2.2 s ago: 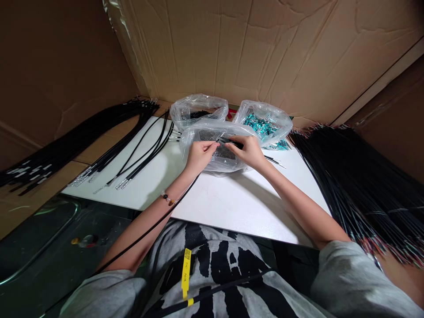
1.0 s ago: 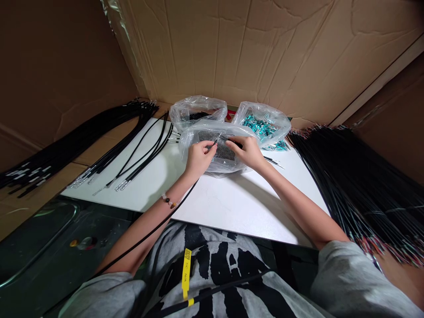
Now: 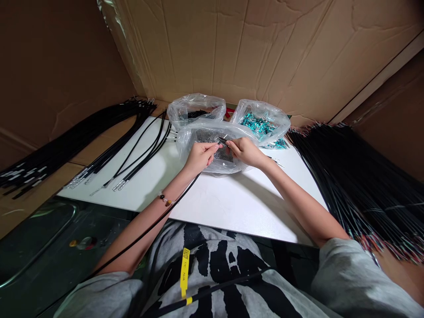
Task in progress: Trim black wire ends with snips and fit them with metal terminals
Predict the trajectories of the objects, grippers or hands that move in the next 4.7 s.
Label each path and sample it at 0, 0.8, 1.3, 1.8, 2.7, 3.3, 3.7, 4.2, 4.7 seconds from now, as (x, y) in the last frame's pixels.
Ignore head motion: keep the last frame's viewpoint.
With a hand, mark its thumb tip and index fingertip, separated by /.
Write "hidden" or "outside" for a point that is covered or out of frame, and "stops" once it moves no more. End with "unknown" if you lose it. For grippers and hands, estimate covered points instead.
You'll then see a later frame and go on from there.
right hand: (223, 141)/(228, 156) (223, 143)/(224, 142) (221, 143)/(224, 149) (221, 145)/(224, 152) (221, 144)/(225, 151) (221, 144)/(223, 149) (223, 143)/(222, 147) (223, 143)/(223, 146) (223, 144)/(223, 149)

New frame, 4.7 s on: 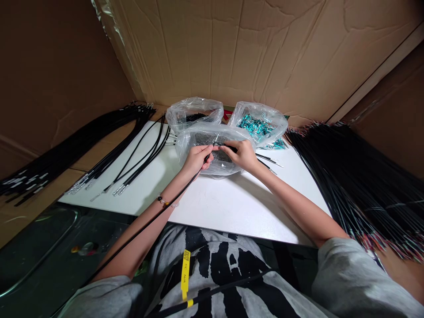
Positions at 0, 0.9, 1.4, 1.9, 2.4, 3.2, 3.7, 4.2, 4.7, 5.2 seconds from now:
black thread snips: (228, 148) (228, 148) (226, 147) (228, 148) (257, 117) (251, 148) (245, 176) (247, 182) (267, 171) (251, 179)
black cable with stripped ends: (147, 225) (146, 227) (147, 226) (146, 228) (157, 233) (168, 261) (166, 264) (172, 261) (177, 264) (171, 273)
left hand: (216, 144)/(217, 151) (215, 145)/(217, 150) (215, 146)/(216, 152) (214, 147)/(218, 152) (211, 153)/(219, 161) (214, 175)/(234, 189) (213, 183)/(231, 204) (212, 185)/(224, 219) (216, 178)/(228, 205) (207, 182)/(224, 217)
right hand: (220, 147)/(221, 152) (220, 147)/(221, 152) (219, 148)/(221, 152) (218, 146)/(224, 154) (239, 122)/(238, 132) (244, 154)/(250, 166) (234, 179)/(239, 194) (234, 187)/(236, 197) (263, 182)/(235, 173) (236, 194)/(230, 175)

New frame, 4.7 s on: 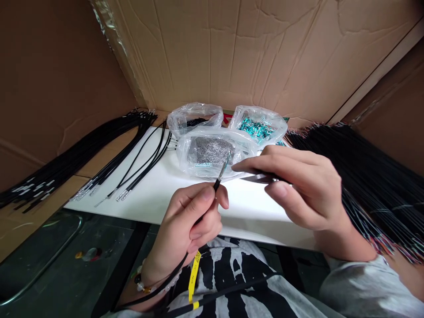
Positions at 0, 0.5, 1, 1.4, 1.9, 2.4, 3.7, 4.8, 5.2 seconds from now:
black thread snips: (264, 178) (249, 184) (241, 186) (251, 185) (236, 188) (237, 189) (237, 191) (235, 188) (234, 188)
black cable with stripped ends: (178, 269) (172, 278) (169, 285) (173, 277) (179, 267) (174, 265) (170, 283) (168, 275) (173, 276)
left hand: (215, 184)/(227, 211) (206, 189)/(222, 223) (205, 192)/(223, 218) (207, 197)/(219, 193) (203, 198)/(216, 201) (199, 195)/(213, 206) (204, 202)/(209, 213) (196, 195)/(217, 213) (199, 196)/(219, 211)
right hand: (260, 189)/(233, 179) (235, 200)/(229, 181) (232, 195)/(227, 183) (236, 196)/(237, 182) (225, 198)/(227, 188) (224, 200)/(227, 187) (226, 201)/(226, 192) (226, 197)/(229, 192) (223, 198)/(228, 192)

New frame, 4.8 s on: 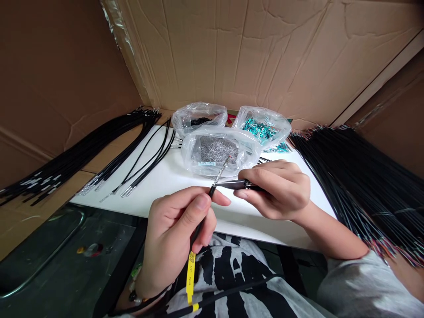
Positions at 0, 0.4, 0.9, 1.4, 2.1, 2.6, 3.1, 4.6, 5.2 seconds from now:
black thread snips: (244, 185) (243, 184) (247, 184) (250, 178) (350, 93) (371, 83) (384, 78) (306, 139) (301, 146)
black cable with stripped ends: (183, 263) (187, 264) (189, 261) (185, 259) (215, 213) (277, 161) (258, 116) hidden hidden
left hand: (207, 189)/(226, 207) (210, 191)/(228, 206) (213, 186)/(231, 209) (212, 188)/(226, 211) (239, 199)/(254, 199) (215, 188)/(231, 183) (153, 172)/(159, 162) (165, 142)/(159, 140) (157, 143)/(150, 142)
right hand: (236, 192)/(237, 188) (232, 193)/(236, 188) (239, 194)/(238, 187) (244, 185)/(239, 181) (315, 108)/(317, 133) unknown

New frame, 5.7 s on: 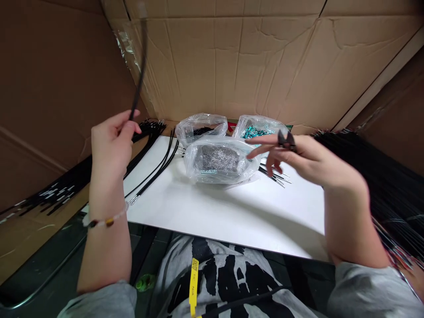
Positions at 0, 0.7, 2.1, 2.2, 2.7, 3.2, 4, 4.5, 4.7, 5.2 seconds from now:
black thread snips: (286, 142) (241, 162) (244, 215) (245, 213) (240, 224) (259, 179) (250, 193) (260, 163) (251, 184) (260, 191)
black cable with stripped ends: (132, 113) (200, 195) (190, 228) (190, 230) (199, 222) (207, 214) (212, 222) (203, 217) (204, 217) (206, 220)
left hand: (129, 125)/(138, 116) (192, 199)/(198, 206) (209, 188)/(218, 195) (212, 190)/(219, 202) (216, 191)/(225, 203) (220, 198)/(225, 217) (232, 222)/(220, 256) (214, 194)/(221, 207) (217, 194)/(224, 206) (218, 201)/(220, 219)
right hand: (268, 152)/(245, 143) (224, 170)/(208, 163) (227, 187)/(216, 182) (224, 189)/(220, 188) (228, 193)/(222, 195) (225, 189)/(228, 191) (240, 221)/(243, 220) (231, 177)/(222, 169) (220, 193)/(222, 188) (221, 190)/(225, 194)

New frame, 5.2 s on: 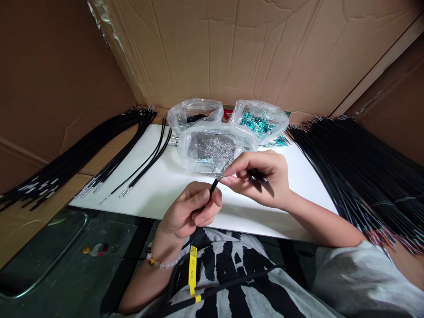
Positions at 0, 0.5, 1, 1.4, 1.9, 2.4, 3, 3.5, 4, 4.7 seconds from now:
black thread snips: (259, 178) (247, 168) (236, 192) (230, 195) (235, 189) (256, 151) (243, 167) (228, 180) (232, 154) (228, 150)
black cable with stripped ends: (196, 217) (196, 208) (198, 208) (197, 213) (194, 206) (196, 202) (197, 220) (203, 224) (197, 222) (184, 224)
left hand: (213, 191)/(216, 210) (214, 182)/(213, 205) (213, 181)/(218, 200) (213, 175)/(206, 202) (208, 177)/(215, 185) (213, 178)/(223, 180) (211, 167)/(213, 176) (225, 180)/(220, 197) (220, 162)/(222, 167) (207, 155)/(213, 157)
right hand: (217, 179)/(221, 183) (213, 174)/(219, 171) (220, 172)/(224, 183) (219, 173)/(219, 175) (218, 172)/(219, 176) (223, 157)/(225, 162) (217, 166)/(220, 158) (218, 171)/(219, 175) (222, 157)/(216, 155) (222, 151)/(224, 152)

